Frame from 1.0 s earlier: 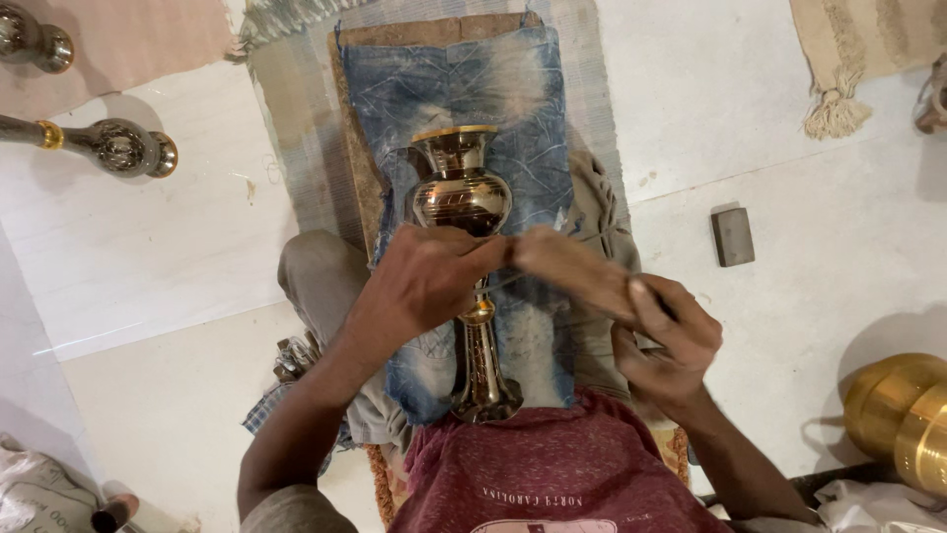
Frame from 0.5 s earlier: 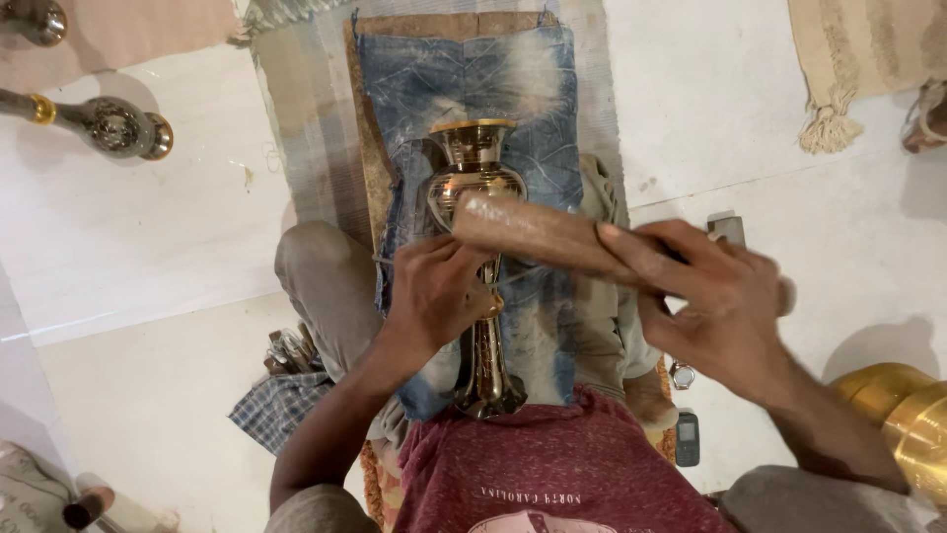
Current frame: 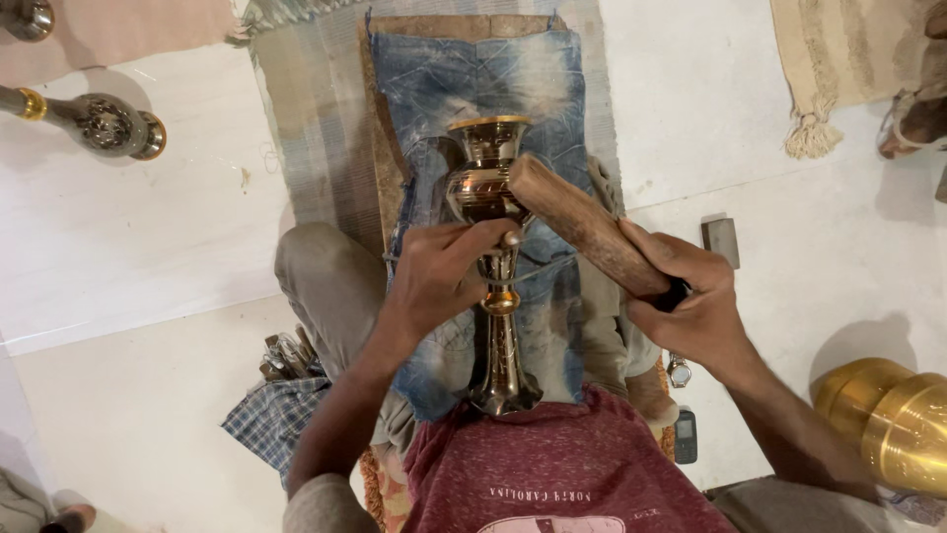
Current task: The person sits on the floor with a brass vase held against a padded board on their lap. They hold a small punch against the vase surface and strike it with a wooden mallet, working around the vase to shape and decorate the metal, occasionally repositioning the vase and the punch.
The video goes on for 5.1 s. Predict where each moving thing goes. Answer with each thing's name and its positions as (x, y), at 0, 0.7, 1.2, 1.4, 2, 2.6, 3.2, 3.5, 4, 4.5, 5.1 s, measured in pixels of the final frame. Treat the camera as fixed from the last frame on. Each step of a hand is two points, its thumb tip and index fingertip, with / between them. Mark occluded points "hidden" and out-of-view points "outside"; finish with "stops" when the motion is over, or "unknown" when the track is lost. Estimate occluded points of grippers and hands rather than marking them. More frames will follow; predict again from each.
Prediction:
wooden mallet stick: (599, 237) (672, 276) (657, 191) (634, 163) (568, 145) (578, 148) (555, 169) (671, 182) (593, 206) (565, 233) (618, 200)
small metal punch: (507, 240) (519, 244) (476, 243) (473, 233) (463, 230) (462, 235) (477, 236) (475, 239) (470, 239) (488, 235) (507, 231)
left hand: (481, 249)/(510, 223) (493, 244)/(525, 233) (466, 234)/(481, 229) (469, 247)/(475, 221) (469, 239)/(464, 224) (466, 238)/(455, 226) (471, 258)/(481, 235) (472, 237)/(478, 225) (457, 238)/(465, 220) (467, 256)/(471, 244) (496, 268)/(499, 235)
right hand: (633, 299)/(622, 218) (684, 305)/(710, 270) (702, 231)/(580, 171) (666, 202)/(532, 151) (592, 194)/(466, 134) (563, 213)/(438, 171) (600, 211)/(465, 129) (697, 226)/(573, 172) (642, 244)/(575, 171) (617, 254)/(534, 207) (662, 257)/(653, 205)

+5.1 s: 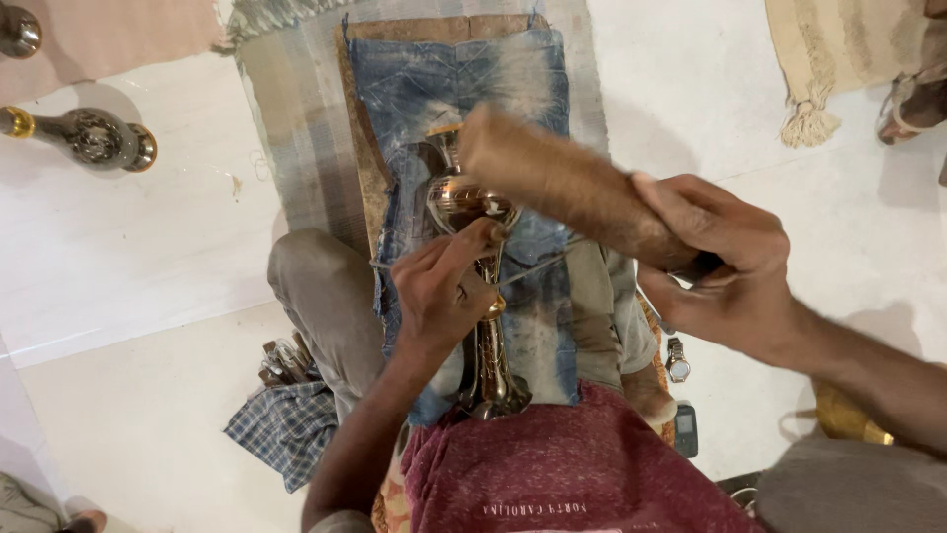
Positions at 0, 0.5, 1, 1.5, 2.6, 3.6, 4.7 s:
wooden mallet stick: (599, 200) (617, 261) (618, 281) (662, 278) (582, 158) (585, 199) (664, 169)
small metal punch: (494, 232) (495, 238) (529, 251) (518, 244) (465, 230) (468, 176) (521, 161)
left hand: (485, 269)/(486, 237) (473, 254)/(492, 221) (486, 239)/(524, 235) (498, 230)/(518, 229) (455, 242)/(460, 231) (453, 181)/(453, 155) (499, 190)/(521, 153)
right hand: (647, 255)/(632, 205) (665, 318)/(646, 251) (630, 341)/(641, 282) (668, 309)/(692, 272) (649, 195)/(554, 131) (607, 269)/(617, 199) (687, 242)/(667, 156)

